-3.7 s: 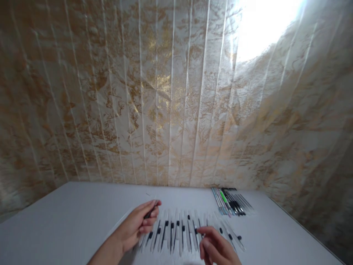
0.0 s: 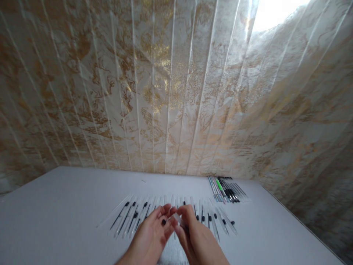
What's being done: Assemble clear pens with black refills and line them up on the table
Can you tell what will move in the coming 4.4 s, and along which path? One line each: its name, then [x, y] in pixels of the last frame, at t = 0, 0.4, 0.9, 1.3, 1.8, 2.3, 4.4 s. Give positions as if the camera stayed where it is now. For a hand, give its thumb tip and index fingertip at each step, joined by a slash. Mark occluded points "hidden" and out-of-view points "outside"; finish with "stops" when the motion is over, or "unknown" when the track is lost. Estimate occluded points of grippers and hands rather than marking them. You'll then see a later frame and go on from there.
clear pen barrel: [183, 225] [182, 217] [170, 229] [170, 225] [174, 222] [172, 223] [172, 241]
small black pen end cap: [163, 222] hidden hidden hidden hidden hidden [172, 218]
left hand: [164, 209]/[168, 208] [164, 205]/[168, 203] [163, 205]/[167, 205] [164, 205]/[166, 208] [172, 207]/[164, 214] [170, 209]/[163, 217] [177, 213]/[176, 217]
right hand: [179, 222]/[176, 218] [183, 218]/[179, 222] [167, 231]/[165, 217] [170, 230]/[167, 216] [174, 220]/[168, 215] [173, 226]/[169, 226] [181, 231]/[162, 245]

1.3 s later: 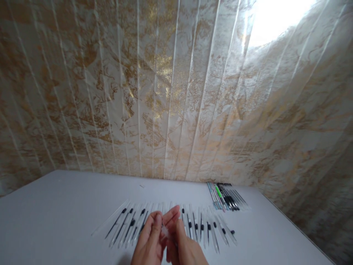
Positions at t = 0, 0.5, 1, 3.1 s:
clear pen barrel: [168, 234] [173, 230] [170, 231] [170, 250]
left hand: [162, 213]/[165, 215] [171, 215]/[163, 222] [169, 216]/[161, 225] [176, 220]/[175, 225]
right hand: [168, 239]/[166, 223] [173, 228]/[167, 223] [171, 234]/[168, 235] [181, 240]/[160, 255]

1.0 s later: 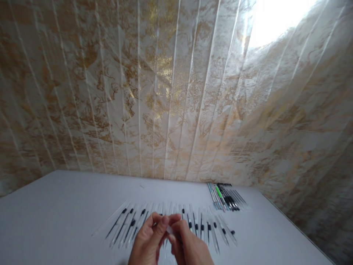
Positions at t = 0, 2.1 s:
clear pen barrel: [171, 232] [171, 251]
left hand: [170, 217]/[162, 226] [177, 221]/[176, 226]
right hand: [172, 235]/[168, 236] [181, 241]/[161, 256]

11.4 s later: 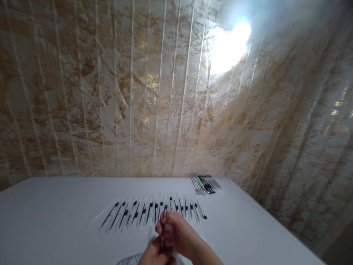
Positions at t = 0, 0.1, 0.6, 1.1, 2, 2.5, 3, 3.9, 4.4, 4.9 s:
clear pen barrel: [164, 237] [171, 247] [170, 248] [177, 225] [162, 219] [173, 223] [173, 217] [167, 241] [168, 235] [167, 237]
black pen refill: [163, 227] [166, 216] [171, 213] [179, 204] [176, 217] [174, 225] [172, 232] [168, 243] [169, 237] [169, 239]
left hand: [178, 242]/[174, 236] [173, 233]/[172, 234] [165, 220]/[166, 232] [174, 241]/[169, 248] [166, 223]/[164, 230] [153, 213]/[158, 212] [156, 211]/[159, 210] unknown
right hand: [165, 223]/[164, 221] [168, 221]/[167, 216] [174, 198]/[168, 208] [183, 192]/[177, 199] [161, 217]/[163, 217] [165, 210]/[168, 215] [172, 218]/[168, 217] [161, 224]/[160, 238] [162, 236]/[166, 239] [159, 228]/[158, 243]

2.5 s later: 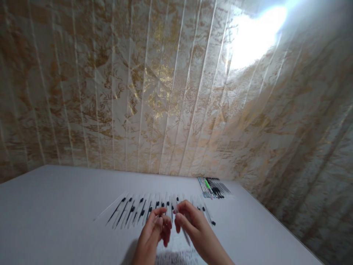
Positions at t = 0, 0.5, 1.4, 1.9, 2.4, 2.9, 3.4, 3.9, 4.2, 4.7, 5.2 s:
clear pen barrel: [183, 229] [181, 221] [175, 246] [177, 241] [177, 243] [173, 239] [172, 236] [171, 240] [172, 236] [174, 240] [173, 235]
black pen refill: [184, 232] [181, 238] [177, 249] [179, 243] [178, 245] [174, 242] [173, 240] [173, 244] [174, 240] [176, 243] [175, 239]
small black pen end cap: hidden hidden hidden [161, 218] [161, 216] [160, 211] [160, 209] [161, 216] [163, 209] stops
right hand: [176, 213]/[178, 220] [181, 222]/[176, 221] [170, 227]/[168, 242] [170, 241]/[175, 244] [168, 232]/[166, 248] [164, 226]/[164, 244] [164, 224]/[163, 242] [163, 227]/[163, 244] [167, 223]/[166, 241] stops

